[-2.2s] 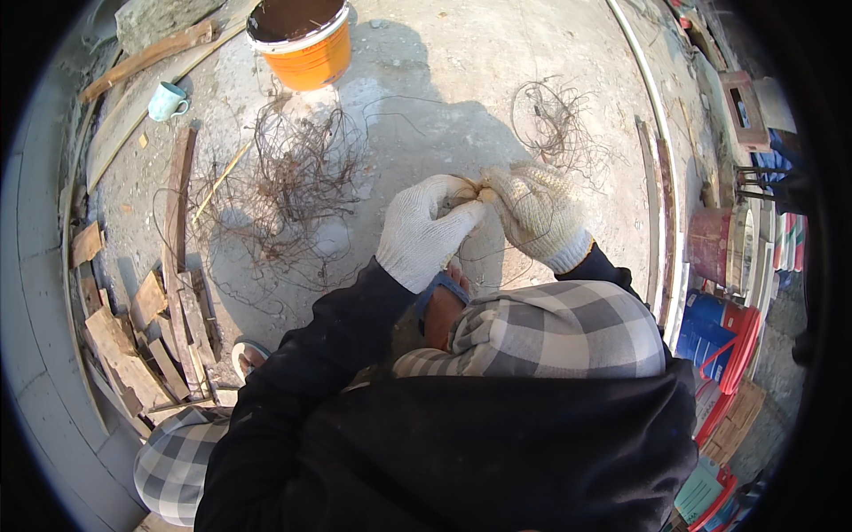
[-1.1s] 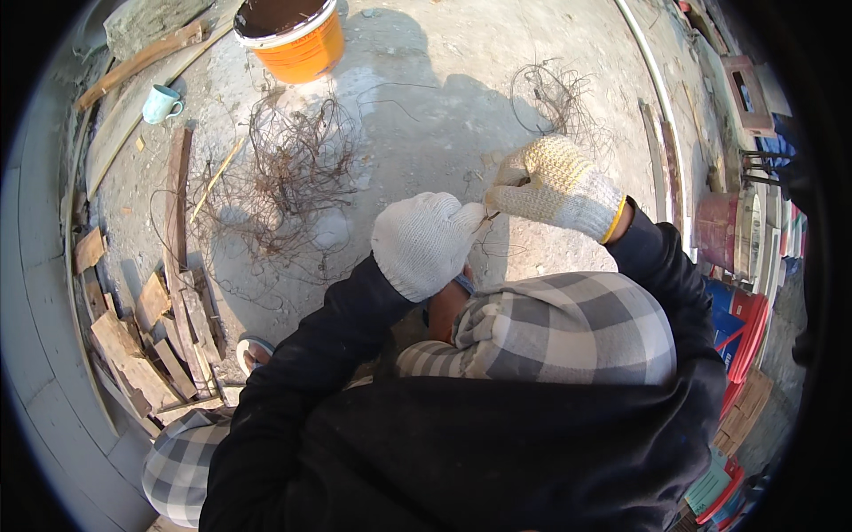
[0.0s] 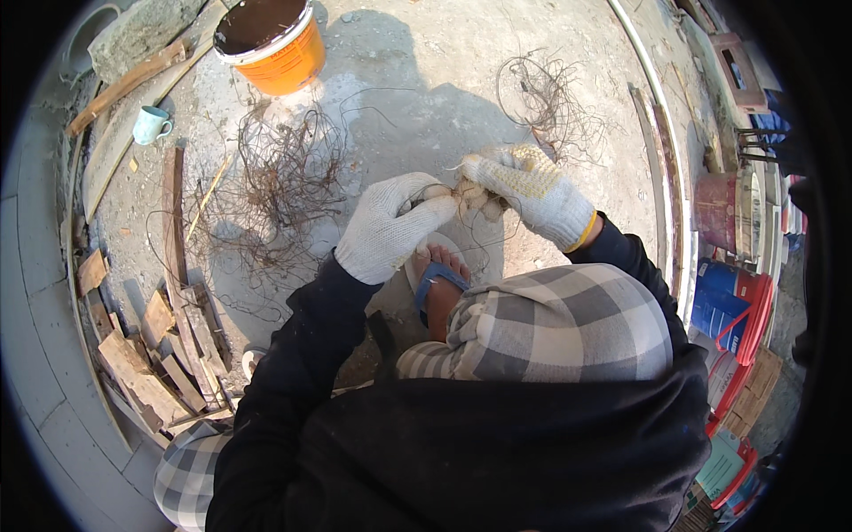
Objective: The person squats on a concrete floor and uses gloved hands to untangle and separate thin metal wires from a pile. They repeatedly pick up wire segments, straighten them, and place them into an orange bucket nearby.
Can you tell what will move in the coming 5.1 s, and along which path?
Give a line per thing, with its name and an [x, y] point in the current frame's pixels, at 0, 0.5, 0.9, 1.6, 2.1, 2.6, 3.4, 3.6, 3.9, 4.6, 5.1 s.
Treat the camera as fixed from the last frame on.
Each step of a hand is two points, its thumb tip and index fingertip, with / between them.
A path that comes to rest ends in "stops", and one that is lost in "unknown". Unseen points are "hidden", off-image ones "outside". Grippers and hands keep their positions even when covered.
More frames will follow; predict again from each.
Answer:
thin looped wire strand: [469, 219] [477, 226] [465, 213] [450, 189] [459, 205] [455, 220] [446, 206] [450, 205] [441, 186] [452, 175] [450, 108]
rusty nail: [455, 190] [466, 178] [460, 184] [429, 139] [445, 170] [444, 171] [443, 170] [447, 184] [430, 173] [418, 160] [432, 99]
left hand: [445, 202]/[448, 197] [451, 206]/[447, 194] [444, 203]/[443, 190] [423, 171]/[424, 153] [445, 185]/[441, 168] [424, 179]/[442, 173] [435, 180]/[439, 165] [439, 196]/[439, 186] [436, 187]/[430, 175] [412, 171]/[405, 152] [424, 116]/[419, 103]
right hand: [463, 167]/[462, 190] [486, 161]/[478, 153] [463, 206]/[459, 184] [506, 141]/[486, 123] [446, 159]/[449, 154] [451, 166]/[445, 156] [449, 182]/[450, 189] [451, 205]/[456, 199] [444, 189]/[443, 177] [433, 177]/[428, 164] [431, 115]/[425, 102]

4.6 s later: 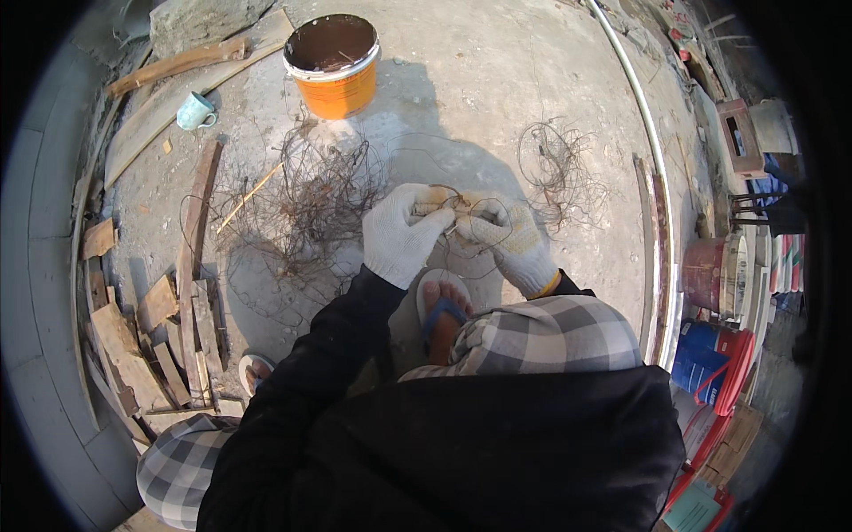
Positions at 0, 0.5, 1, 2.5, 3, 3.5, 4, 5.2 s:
large tangle of rusty wire: [315, 199] [315, 199] [315, 199] [315, 199] [315, 199] [313, 220] [320, 220] [357, 240]
thin looped wire strand: [477, 221] [486, 164] [429, 92] [496, 188] hidden hidden hidden hidden
rusty nail: [450, 203] [473, 153] [417, 111] hidden hidden hidden hidden hidden
bent rusty nail: hidden hidden hidden hidden hidden hidden [327, 178] [358, 161]
left hand: [445, 212]/[439, 194] [465, 166]/[460, 155] [401, 142]/[418, 128] [464, 194]/[448, 175] [307, 172]/[302, 152] [319, 215]/[300, 197] [325, 208]/[314, 186] [340, 192]/[342, 194]
right hand: [462, 220]/[457, 209] [472, 166]/[466, 155] [433, 117]/[430, 103] [498, 212]/[459, 159] [514, 93]/[507, 72] [331, 191]/[317, 193] [336, 172]/[328, 160] [373, 154]/[367, 164]

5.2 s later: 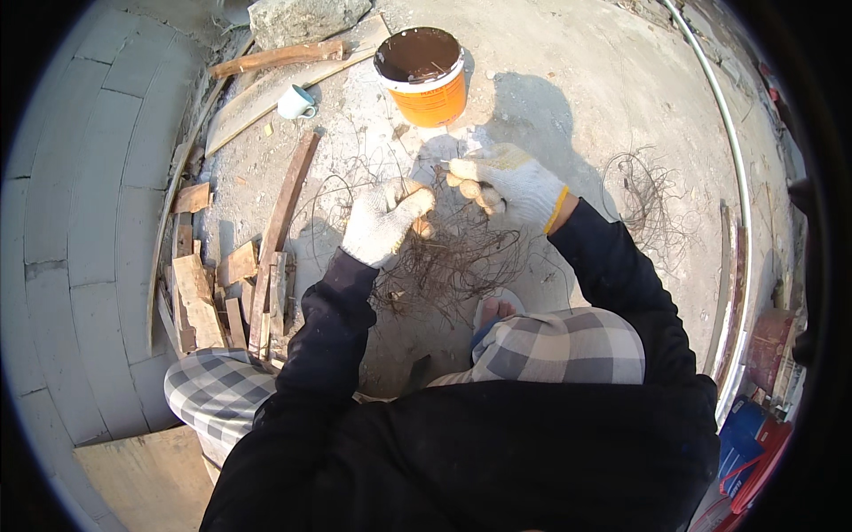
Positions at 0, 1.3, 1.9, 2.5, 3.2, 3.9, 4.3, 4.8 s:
large tangle of rusty wire: [437, 246] [448, 249] [446, 244] [452, 250] [455, 247] [461, 248] stops
bent rusty nail: [443, 170] [448, 205] [458, 189] [447, 191] [451, 197] [462, 201] [462, 199] [453, 207]
left hand: [423, 198]/[426, 200] [439, 212]/[429, 168] [398, 183]/[366, 142] [431, 202]/[433, 185] [421, 200]/[433, 183] [442, 217]/[456, 189] [440, 212]/[444, 178] [435, 211]/[452, 197]
right hand: [459, 166]/[453, 175] [443, 211]/[435, 188] [451, 195]/[461, 188] [456, 203]/[458, 191] [444, 215]/[461, 212] [462, 216]/[468, 198] [454, 224]/[467, 202] [453, 225]/[464, 210]

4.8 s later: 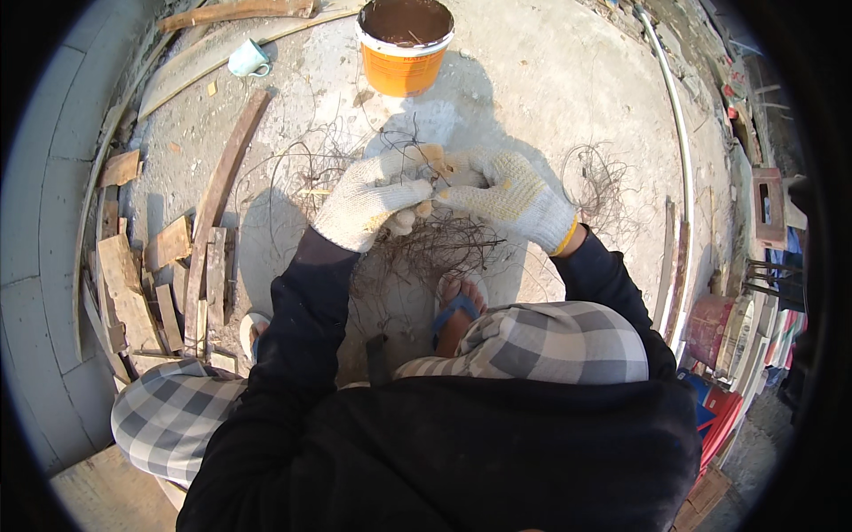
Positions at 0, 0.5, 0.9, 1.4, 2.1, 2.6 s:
bent rusty nail: [441, 180] [442, 189] [451, 195] [459, 187] [435, 180] [444, 161]
left hand: [425, 182]/[437, 169] [437, 197]/[437, 204] [443, 198]/[446, 208] [442, 187]/[446, 177] [430, 193]/[428, 181] [416, 175]/[421, 156]
right hand: [443, 199]/[449, 184] [459, 194]/[464, 182] [461, 202]/[458, 188] [473, 199]/[460, 164] [460, 198]/[437, 172] [474, 191]/[455, 184]

